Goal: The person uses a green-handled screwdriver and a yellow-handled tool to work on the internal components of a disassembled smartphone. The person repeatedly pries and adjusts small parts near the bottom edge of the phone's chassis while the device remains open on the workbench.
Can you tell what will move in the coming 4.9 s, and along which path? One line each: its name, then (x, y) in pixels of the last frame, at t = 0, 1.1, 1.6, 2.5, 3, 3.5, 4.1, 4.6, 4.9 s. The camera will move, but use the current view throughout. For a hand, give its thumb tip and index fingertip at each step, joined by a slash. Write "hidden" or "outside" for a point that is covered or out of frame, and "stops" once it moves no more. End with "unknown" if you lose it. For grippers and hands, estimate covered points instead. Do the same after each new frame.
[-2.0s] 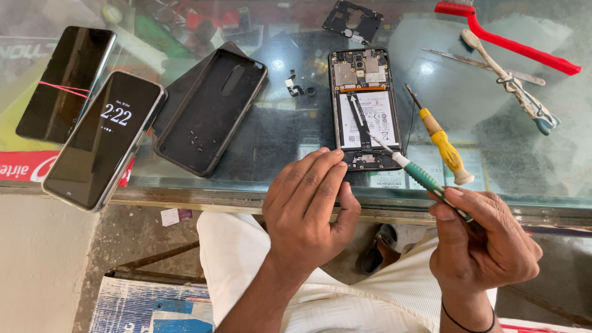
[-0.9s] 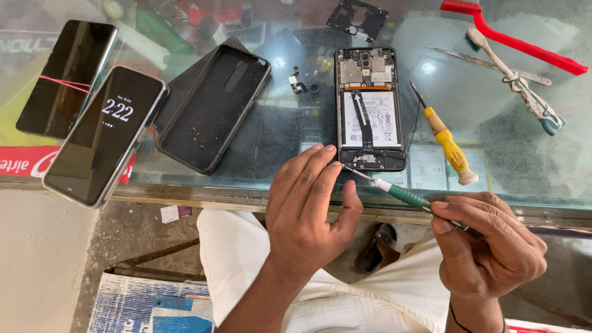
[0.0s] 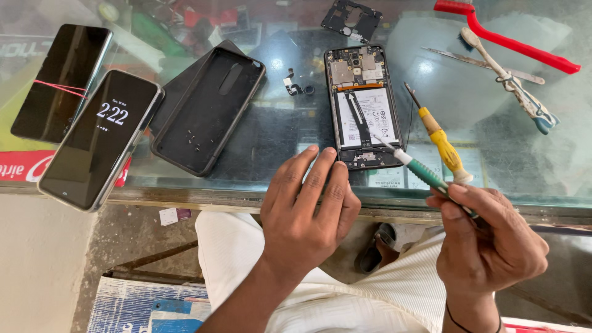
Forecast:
left hand: (341, 179)/(339, 163) (331, 173)/(338, 161) (334, 174)/(340, 165) (332, 172)/(337, 163) (335, 175)/(341, 165) (333, 173)/(338, 166) (335, 176)/(341, 164) (332, 178)/(340, 166) (328, 178)/(338, 169)
right hand: (451, 194)/(457, 188) (445, 186)/(453, 174) stops

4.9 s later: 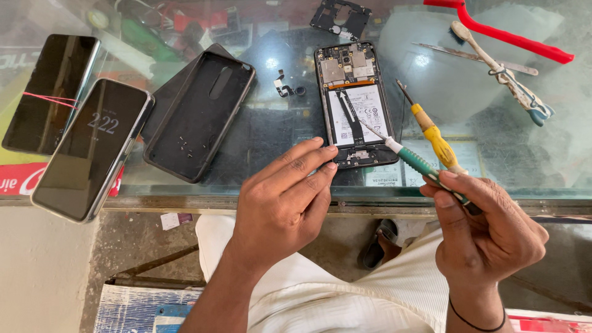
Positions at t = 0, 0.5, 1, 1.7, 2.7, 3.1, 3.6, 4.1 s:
green-handled screwdriver: (415, 162) (480, 121) (453, 101) stops
yellow-handled screwdriver: (430, 131) (430, 131) (430, 131) (401, 80) (394, 94) (381, 115) (379, 120) (376, 127)
left hand: (325, 178)/(334, 168) (325, 174)/(332, 156) (330, 174)/(338, 148) (342, 171)/(341, 147) (350, 172)/(343, 159) stops
right hand: (445, 179)/(450, 171) (497, 156)/(498, 140) (446, 161)/(466, 145) (407, 79)/(466, 6) (401, 100)/(450, 30) (378, 137)/(437, 71) (362, 151)/(433, 63) (370, 146)/(427, 67)

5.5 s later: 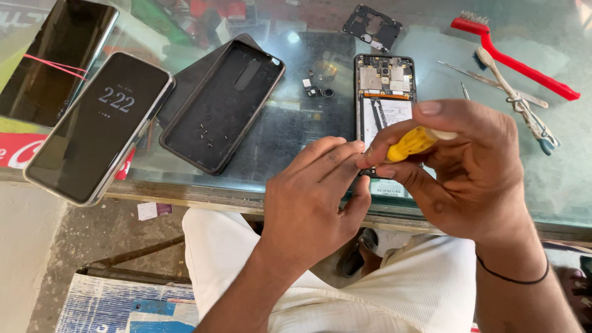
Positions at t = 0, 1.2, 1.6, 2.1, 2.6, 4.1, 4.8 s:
yellow-handled screwdriver: (407, 147) (458, 146) (456, 148) (431, 150) (422, 148) (434, 134) (422, 144)
right hand: (385, 162)/(423, 105) (424, 157)/(526, 123) (421, 156)/(520, 120) (393, 168)/(496, 110) (397, 171)/(476, 92) (394, 164)/(492, 84) (396, 163)/(484, 106)

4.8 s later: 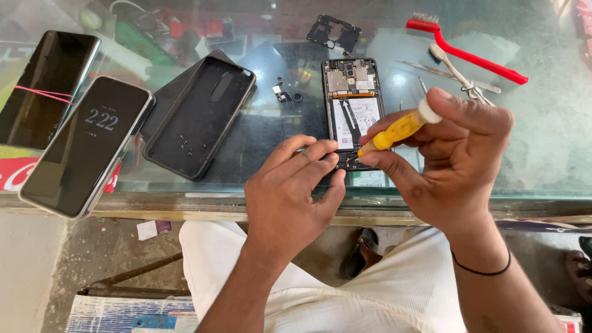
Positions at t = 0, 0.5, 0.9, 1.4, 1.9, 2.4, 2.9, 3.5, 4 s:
yellow-handled screwdriver: (388, 136) (390, 137) (398, 130) (392, 136) (498, 119) (498, 134) (486, 131) (415, 126) (411, 114)
left hand: (338, 171)/(333, 159) (340, 171)/(335, 159) (338, 173)/(333, 160) (336, 177)/(330, 164) (336, 177)/(332, 163) (339, 182)/(336, 169) (338, 185)/(333, 172) (325, 190)/(313, 172) (327, 195)/(318, 170)
right hand: (370, 156)/(435, 95) (375, 150)/(441, 95) (373, 157)/(448, 94) (367, 157)/(441, 104) (470, 125)/(586, 96) (477, 121)/(491, 127) (479, 143)/(514, 128) (415, 143)/(424, 136) (455, 150)/(467, 145)

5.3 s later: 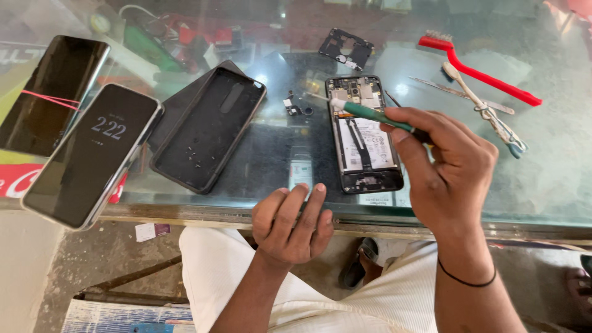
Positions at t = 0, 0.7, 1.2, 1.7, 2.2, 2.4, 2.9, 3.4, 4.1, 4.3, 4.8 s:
green-handled screwdriver: (365, 112) (352, 116) (428, 171) (427, 189) (426, 186) (425, 186) (429, 175) (425, 176) (440, 154) (432, 151) (428, 154)
left hand: (329, 210)/(321, 186) (333, 210)/(324, 185) (326, 199)/(321, 183) (349, 179)/(351, 170) (352, 181)/(351, 173) (353, 181)/(349, 175) (344, 172)/(342, 171) (344, 177)/(346, 172) (349, 197)/(346, 188) (347, 205)/(348, 188) (348, 208)/(350, 191)
right hand: (402, 130)/(398, 110) (381, 132)/(377, 111) (481, 184)/(468, 167) (485, 210)/(468, 188) (483, 207)/(466, 186) (482, 203)/(465, 188) (477, 197)/(465, 179) (474, 197)/(465, 179) (478, 140)/(484, 128) (467, 132)/(475, 109) (462, 136)/(469, 114)

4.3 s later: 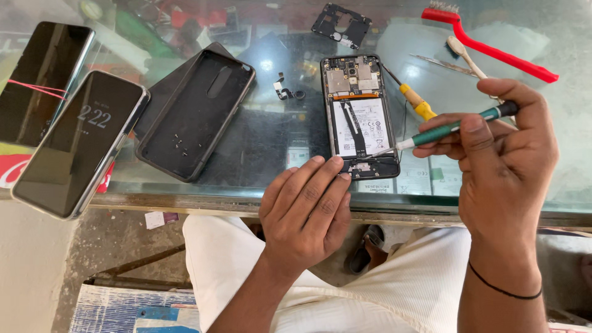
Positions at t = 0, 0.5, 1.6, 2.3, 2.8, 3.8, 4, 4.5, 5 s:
green-handled screwdriver: (435, 134) (427, 137) (428, 147) (429, 147) (430, 147) (410, 134) (423, 124) stops
yellow-handled screwdriver: (422, 108) (422, 108) (422, 108) (422, 108) (422, 108) (422, 108) (422, 108) (422, 108) (565, 103)
right hand: (474, 113)/(484, 88) (468, 118)/(476, 93) (474, 130)/(493, 119) (477, 132)/(495, 128) (479, 132)/(496, 129) (420, 162)/(429, 158) (458, 153)/(462, 140) (461, 120)/(482, 119) outside/(589, 89)

